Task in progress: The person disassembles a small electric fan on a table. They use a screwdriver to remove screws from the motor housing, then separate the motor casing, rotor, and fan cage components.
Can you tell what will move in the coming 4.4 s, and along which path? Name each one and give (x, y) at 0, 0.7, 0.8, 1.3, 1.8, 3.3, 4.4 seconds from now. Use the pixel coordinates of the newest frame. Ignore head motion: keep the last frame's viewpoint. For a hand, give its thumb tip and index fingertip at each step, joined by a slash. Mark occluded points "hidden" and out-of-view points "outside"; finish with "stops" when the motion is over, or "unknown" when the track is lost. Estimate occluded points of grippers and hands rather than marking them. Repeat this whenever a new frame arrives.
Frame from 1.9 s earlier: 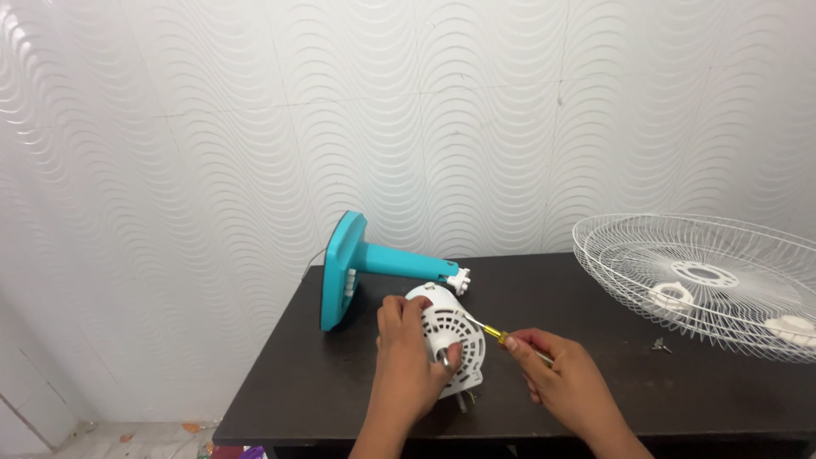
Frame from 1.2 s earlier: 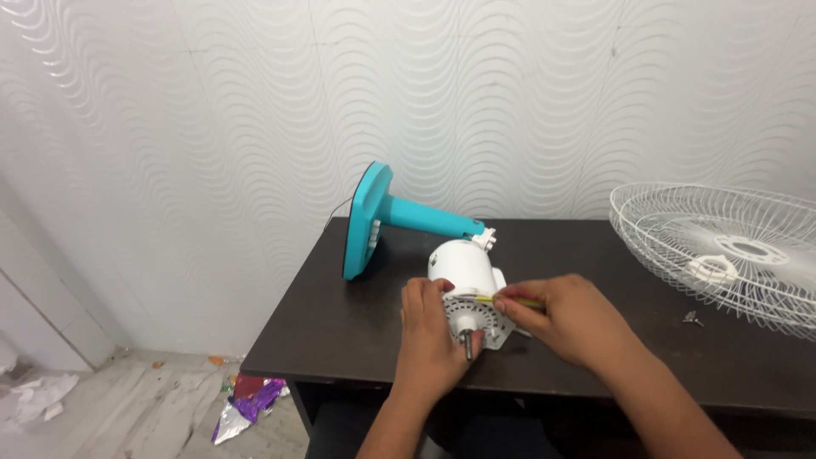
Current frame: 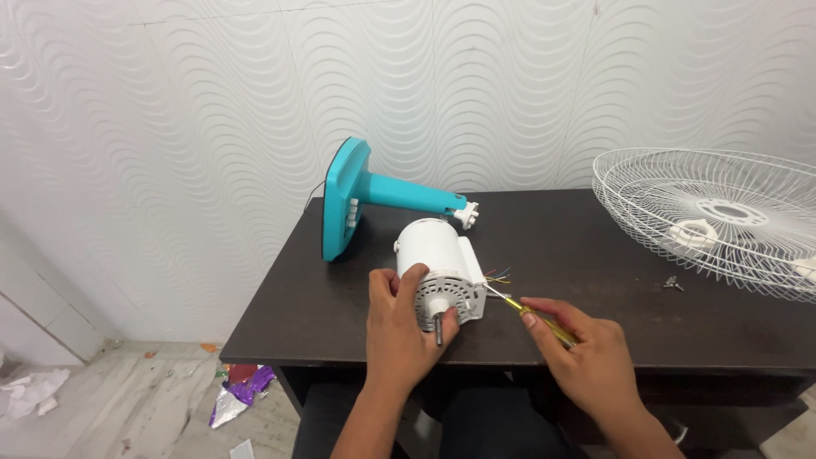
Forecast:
yellow-handled screwdriver: (528, 312) (503, 306) (503, 304) (504, 281) (508, 296) (493, 293) (485, 299)
white cylindrical motor casing: (433, 252) (426, 253) (421, 249) (417, 246) (418, 251) (426, 257) (417, 260)
round white perforated motor cover: (445, 303) (444, 300) (441, 296) (429, 293) (428, 298) (433, 305) (421, 296)
metal fan motor with shaft: hidden hidden hidden hidden hidden (450, 259) (430, 269)
left hand: (451, 314)/(421, 270) (448, 312)/(427, 269) (445, 308)/(421, 265) (432, 305)/(403, 264) (427, 311)/(410, 268) (413, 327)/(390, 295) (451, 319)/(442, 287)
right hand: (528, 320)/(527, 305) (504, 308)/(512, 309) (500, 306)/(506, 302) (505, 285)/(501, 277) (510, 300)/(500, 290) (464, 312)/(476, 293) (478, 317)/(492, 277)

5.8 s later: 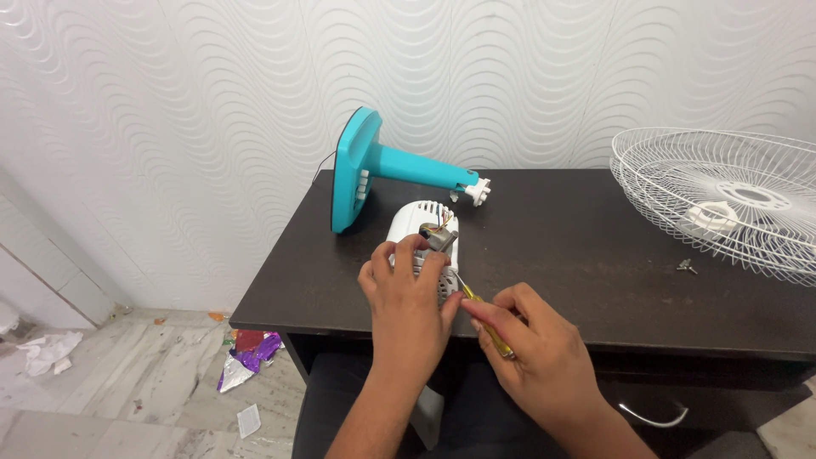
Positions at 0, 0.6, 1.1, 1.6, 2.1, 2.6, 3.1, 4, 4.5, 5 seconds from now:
yellow-handled screwdriver: (483, 316) (499, 257) (507, 271) (491, 277) (522, 285) (489, 309) (479, 309) (467, 275) (502, 267) hidden
white cylindrical motor casing: (423, 232) (419, 233) (414, 240) (436, 232) (450, 234) (435, 225) (431, 225) (418, 227) (422, 226) (432, 224)
round white perforated motor cover: (436, 274) (434, 282) (404, 281) (431, 285) (442, 285) (440, 272) (437, 274) (427, 276) (425, 282) (418, 289)
metal fan motor with shaft: (436, 238) (432, 241) (403, 239) hidden hidden hidden hidden hidden hidden hidden
left hand: (460, 297)/(444, 261) (459, 301)/(444, 270) (423, 264)/(388, 264) (397, 256)/(414, 270) (432, 271)/(379, 257) (465, 294)/(444, 243) (462, 295)/(445, 247) (450, 290)/(424, 249) (440, 285)/(410, 251) (393, 287)/(382, 269)
right hand: (474, 326)/(464, 300) (491, 246)/(497, 235) (503, 282)/(496, 263) (476, 298)/(476, 273) (523, 298)/(527, 276) (496, 319)/(496, 307) (478, 322)/(487, 292) (481, 284)/(470, 268) (510, 276)/(508, 256) (430, 333)/(460, 261)

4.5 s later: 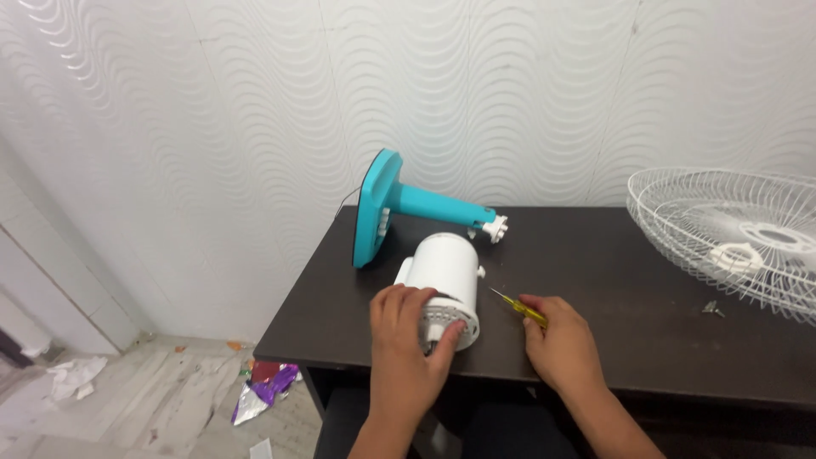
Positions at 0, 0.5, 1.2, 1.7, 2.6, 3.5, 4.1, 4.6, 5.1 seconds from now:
yellow-handled screwdriver: (520, 309) hidden hidden hidden hidden hidden (547, 329) stops
round white perforated motor cover: (444, 324) (436, 330) (464, 330) (463, 334) (473, 336) (492, 343) (530, 294) (560, 277) (609, 279)
left hand: (459, 327)/(430, 292) (412, 328)/(401, 309) (436, 331)/(426, 310) (436, 336)/(426, 312) (448, 343)/(439, 321) (433, 331)/(442, 333) (447, 349)/(446, 340) stops
right hand: (528, 319)/(526, 298) (449, 376)/(479, 303) (460, 385)/(498, 305) (467, 360)/(490, 292) (477, 339)/(486, 311) (508, 320)/(500, 305) (549, 297)/(549, 277) (560, 297)/(586, 280) (569, 301)/(591, 287)

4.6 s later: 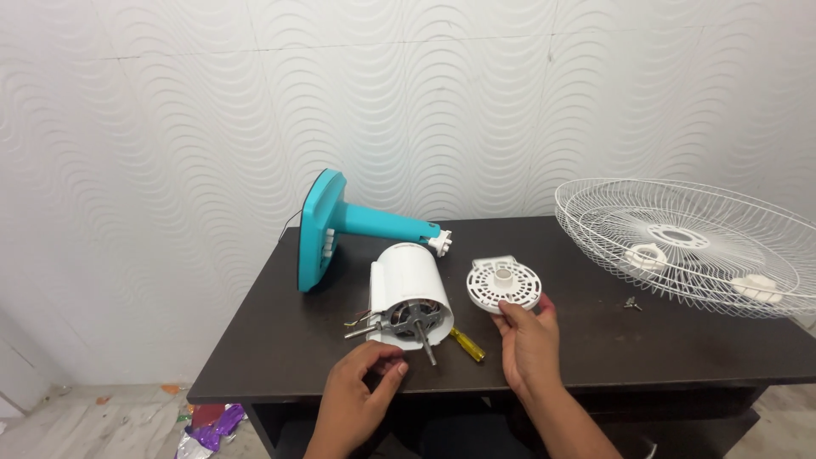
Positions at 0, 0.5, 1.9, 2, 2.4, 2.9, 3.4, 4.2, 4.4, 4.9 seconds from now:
round white perforated motor cover: (504, 284) (546, 284) (541, 278) (541, 278) (541, 278) (550, 273) (526, 285) (599, 277) (588, 283) (588, 289)
right hand: (505, 304)/(528, 285) (513, 307)/(532, 292) (474, 305)/(464, 308) (473, 312)/(472, 317) (527, 313)/(532, 308) (522, 312)/(556, 276) (518, 315)/(534, 314) (575, 288)/(583, 288) (563, 294)/(562, 293) (543, 301)/(551, 292)

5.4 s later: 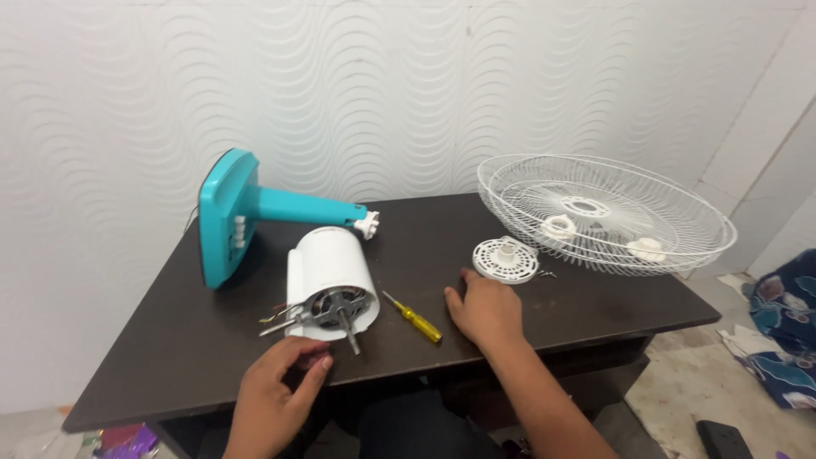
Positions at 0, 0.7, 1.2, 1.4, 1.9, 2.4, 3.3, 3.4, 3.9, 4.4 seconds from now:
white cylindrical motor casing: (331, 269) (329, 273) (319, 272) (323, 285) (315, 305) (317, 304) (321, 309) (319, 305) (320, 305) (335, 293)
metal fan motor with shaft: (338, 307) (340, 310) (318, 307) (298, 316) (235, 322) (237, 318) (243, 318) (241, 315) (245, 322) (257, 315)
left hand: (326, 362)/(321, 349) (356, 357)/(298, 311) (320, 299)/(292, 310) (268, 294)/(271, 295) (224, 294)/(265, 289) (218, 291)/(266, 288) (213, 298)/(259, 301) (210, 297)/(255, 305) (204, 304)/(261, 299) (192, 314)/(247, 292)
right hand: (448, 291)/(466, 271) (439, 289)/(459, 273) (406, 319)/(403, 296) (411, 289)/(423, 270) (340, 308)/(349, 242) (331, 337)/(344, 250) (338, 325)/(347, 252) (339, 326)/(348, 254) (343, 319)/(352, 251) (360, 302)/(370, 245)

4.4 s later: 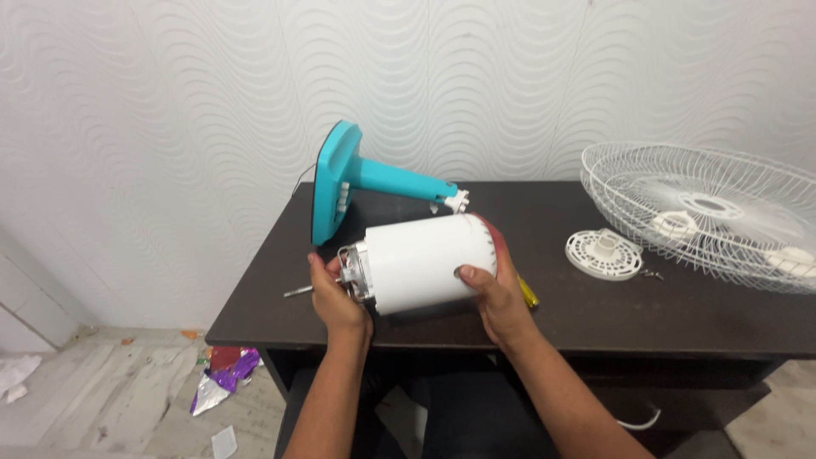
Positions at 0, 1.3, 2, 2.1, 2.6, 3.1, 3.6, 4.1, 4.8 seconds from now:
white cylindrical motor casing: (430, 263) (479, 229) (701, 142) (754, 119) (762, 190) (760, 190) (757, 198) (741, 202) (741, 202)
metal fan motor with shaft: (356, 272) (346, 268) (349, 273) (351, 272) (355, 267) (355, 269) (364, 274) (389, 282) (398, 291)
left hand: (309, 260)/(353, 249) (294, 276)/(317, 260) (292, 278)/(323, 264) (292, 278)/(325, 264) (298, 273)/(324, 261) (297, 268)/(329, 256) (315, 260)/(327, 261) (336, 254)/(369, 255) (362, 263)/(383, 257)
right hand: (463, 271)/(472, 220) (529, 234)/(500, 231) (660, 182)/outside (720, 145)/outside (741, 170)/outside (747, 165)/outside (785, 186)/(810, 164) (434, 320)/(437, 269) (424, 331)/(426, 275)

